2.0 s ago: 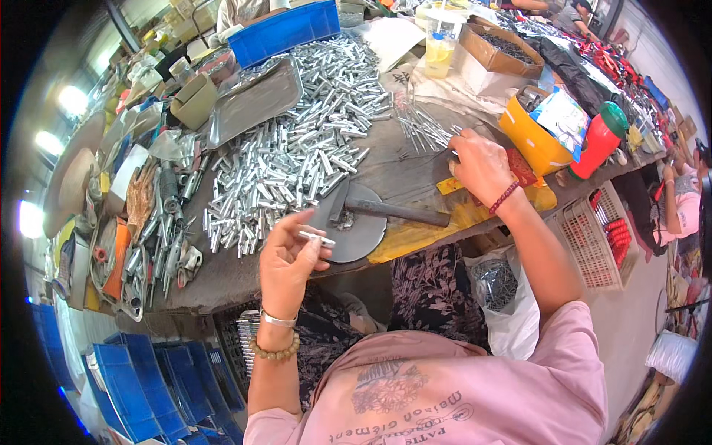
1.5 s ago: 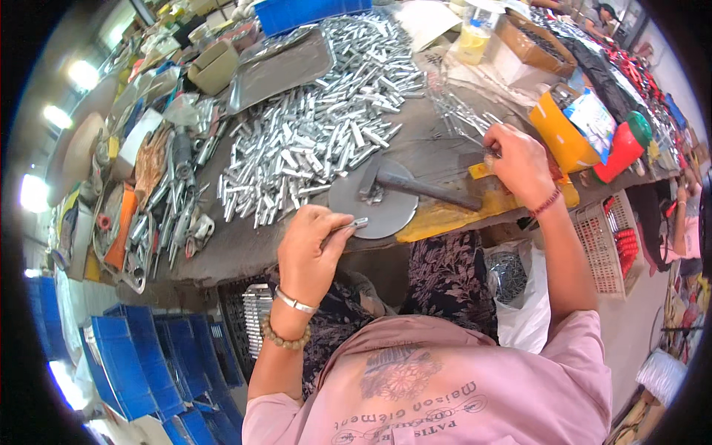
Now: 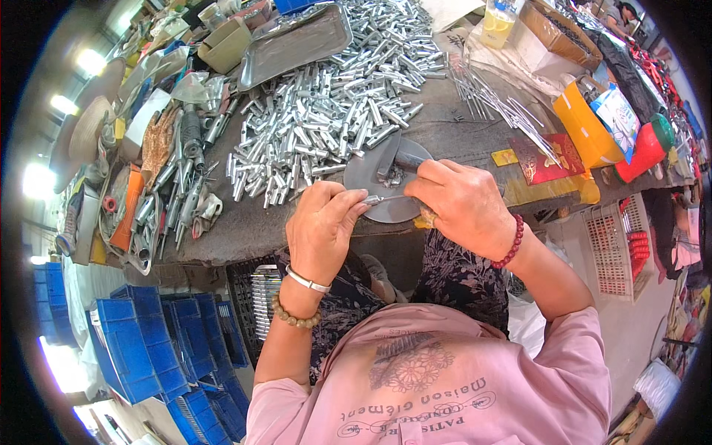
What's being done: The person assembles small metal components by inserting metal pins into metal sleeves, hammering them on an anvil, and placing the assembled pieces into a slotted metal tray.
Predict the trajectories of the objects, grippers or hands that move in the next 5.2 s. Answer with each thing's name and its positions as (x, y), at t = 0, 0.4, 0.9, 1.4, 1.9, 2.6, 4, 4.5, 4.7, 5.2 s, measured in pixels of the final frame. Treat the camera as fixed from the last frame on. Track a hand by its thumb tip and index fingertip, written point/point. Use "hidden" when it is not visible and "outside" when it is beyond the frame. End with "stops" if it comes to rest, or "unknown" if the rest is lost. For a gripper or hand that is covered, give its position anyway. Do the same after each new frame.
silver metal sleeve: (369, 201) (371, 202) (372, 205) (372, 204) (375, 201) (355, 203) (337, 195) (312, 196) (307, 199) (305, 197)
thin metal pin: (394, 198) (391, 200) (409, 197) (410, 196) (391, 199) hidden (364, 188) (334, 191) (326, 193) (322, 191)
left hand: (360, 207)/(360, 193) (362, 210)/(363, 194) (365, 211)/(364, 198) (363, 208)/(365, 196) (366, 207)/(365, 194) (350, 209)/(350, 199) (327, 199)/(332, 189) (302, 199)/(305, 190) stops
right hand: (425, 203)/(420, 198) (424, 202)/(417, 197) (474, 132)/(468, 122) (466, 121)/(451, 116) (404, 195)/(387, 188) (378, 223)/(380, 210) (490, 236)/(490, 225) (508, 193)/(512, 183) (505, 191)/(507, 182) (516, 194)/(515, 181)

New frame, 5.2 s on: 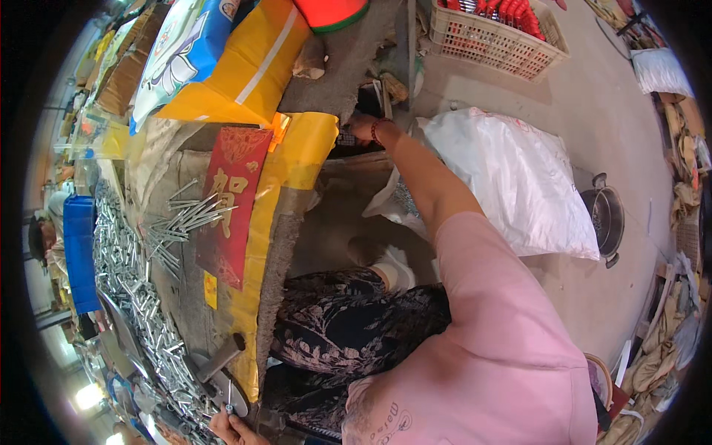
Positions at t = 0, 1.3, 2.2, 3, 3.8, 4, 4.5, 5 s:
hammer with dark handle: (218, 359) (218, 359) (218, 359) (218, 359) (218, 358) (215, 388) (219, 366) (218, 362)
silver metal sleeve: (229, 409) (224, 409) (226, 404) (237, 391) (239, 389) (242, 388) (241, 389) (248, 392)
thin metal pin: (230, 393) (224, 393) (227, 385) (240, 372) (239, 377) (241, 375) (237, 375) (253, 387)
left hand: (228, 411)/(228, 408) (223, 416)/(220, 412) (226, 408)/(223, 404) (240, 396)/(230, 394) (247, 393)/(232, 394) (249, 391)/(233, 392) stops
right hand: (359, 130)/(348, 120) (349, 128)/(340, 125) (351, 133)/(342, 122) (273, 375)/(250, 372) (245, 349)/(205, 356) (255, 384)/(206, 402) (249, 364)/(212, 376) (270, 378)/(251, 383)

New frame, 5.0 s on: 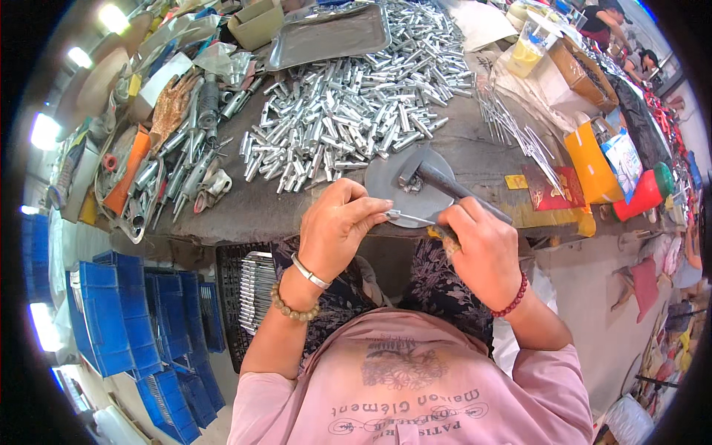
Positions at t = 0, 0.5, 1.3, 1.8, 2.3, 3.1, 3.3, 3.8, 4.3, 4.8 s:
silver metal sleeve: (392, 214) (396, 207) (251, 302) (254, 330) (255, 325) hidden hidden hidden hidden hidden
thin metal pin: (419, 220) (408, 243) hidden hidden hidden hidden hidden hidden hidden hidden
silver metal sleeve: hidden hidden hidden hidden hidden hidden hidden hidden (315, 178) (386, 202)
left hand: (377, 217)/(385, 202) (375, 235)/(361, 199) (265, 304)/(248, 297) (257, 331)/(247, 332) (261, 324)/(248, 324) (209, 310)/(213, 306) (225, 255)/(221, 241) (338, 175)/(342, 164) (316, 183)/(320, 166) (388, 208)/(385, 194)
right hand: (450, 237)/(445, 221) (416, 272)/(405, 256) (452, 210)/(444, 185) (458, 207)/(450, 187) (459, 209)/(451, 187) (439, 223)/(429, 206) (429, 225)/(420, 209) (457, 239)/(449, 217) (538, 168)/(543, 163) (517, 187)/(519, 175)

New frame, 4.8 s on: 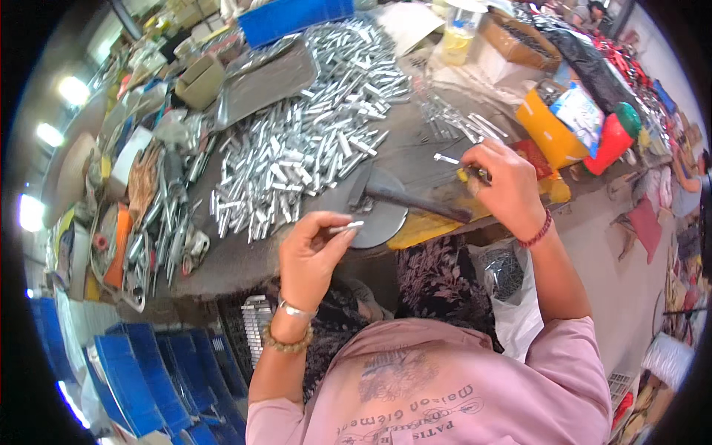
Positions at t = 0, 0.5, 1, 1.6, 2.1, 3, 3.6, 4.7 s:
thin metal pin: (448, 159) (375, 222) (374, 224) (386, 220) (388, 218) (387, 222) (387, 225) (380, 240)
right hand: (474, 177)/(472, 165) (410, 227)/(401, 223) (405, 227)/(400, 223) (444, 144)/(442, 136) (437, 147)/(439, 135) (376, 236)/(366, 222) (420, 205)/(399, 173) (407, 251)/(403, 237)

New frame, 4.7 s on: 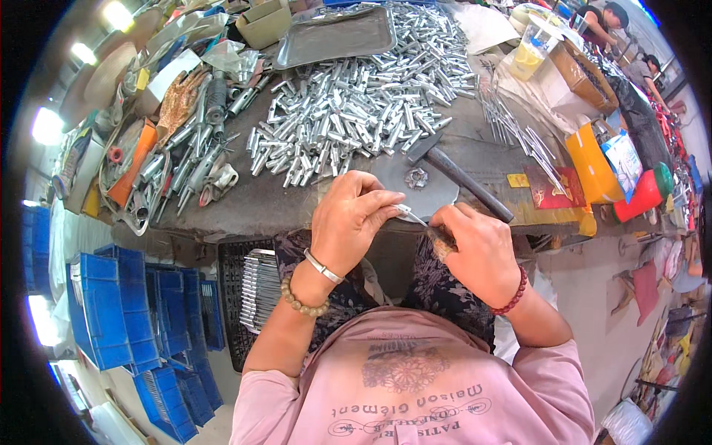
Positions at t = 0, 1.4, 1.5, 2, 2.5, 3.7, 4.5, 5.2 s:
silver metal sleeve: (400, 208) (253, 287) (251, 285) hidden hidden hidden hidden hidden
thin metal pin: (419, 220) (269, 283) (269, 281) hidden hidden hidden hidden hidden
left hand: (392, 210)/(396, 193) (261, 283)/(250, 283) (261, 278)/(251, 278) (252, 273)/(241, 274) (244, 199)/(234, 183) (364, 203)/(375, 187) (387, 207)/(388, 194) (385, 209)/(389, 198)
right hand: (442, 238)/(443, 223) (461, 215)/(456, 189) (462, 217)/(456, 191) (452, 220)/(446, 197) (439, 225)/(434, 198) (534, 187)/(537, 172) (441, 210)/(442, 206) (431, 218)/(424, 206)

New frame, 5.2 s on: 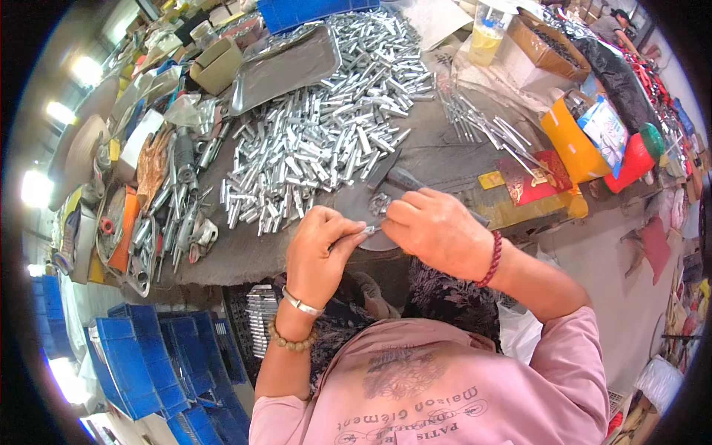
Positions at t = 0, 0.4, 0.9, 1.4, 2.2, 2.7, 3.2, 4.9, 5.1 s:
hammer with dark handle: (408, 181) (408, 181) (408, 181) (408, 181) (414, 184) (410, 231) (406, 203) stops
silver metal sleeve: (368, 230) (366, 231) (367, 229) (367, 227) (370, 228) (365, 227) (367, 229) (259, 314) (257, 310)
thin metal pin: (379, 228) (402, 222) (401, 222) (378, 227) (402, 221) (419, 216) (394, 232) (275, 310) (274, 307)
left hand: (358, 238)/(359, 228) (361, 236)/(358, 229) (360, 235)/(358, 225) (361, 234)/(358, 226) (361, 234)/(359, 223) (358, 234)/(358, 223) (359, 238)/(358, 223) (264, 310)/(253, 315) (260, 308)/(250, 313)
right hand: (404, 239)/(394, 230) (465, 143)/(453, 138) (424, 187)/(415, 178) (394, 227)/(381, 220) (433, 208)/(413, 178) (441, 246)/(408, 224) (428, 237)/(415, 226) (420, 251)/(403, 232) (423, 252)/(405, 234)

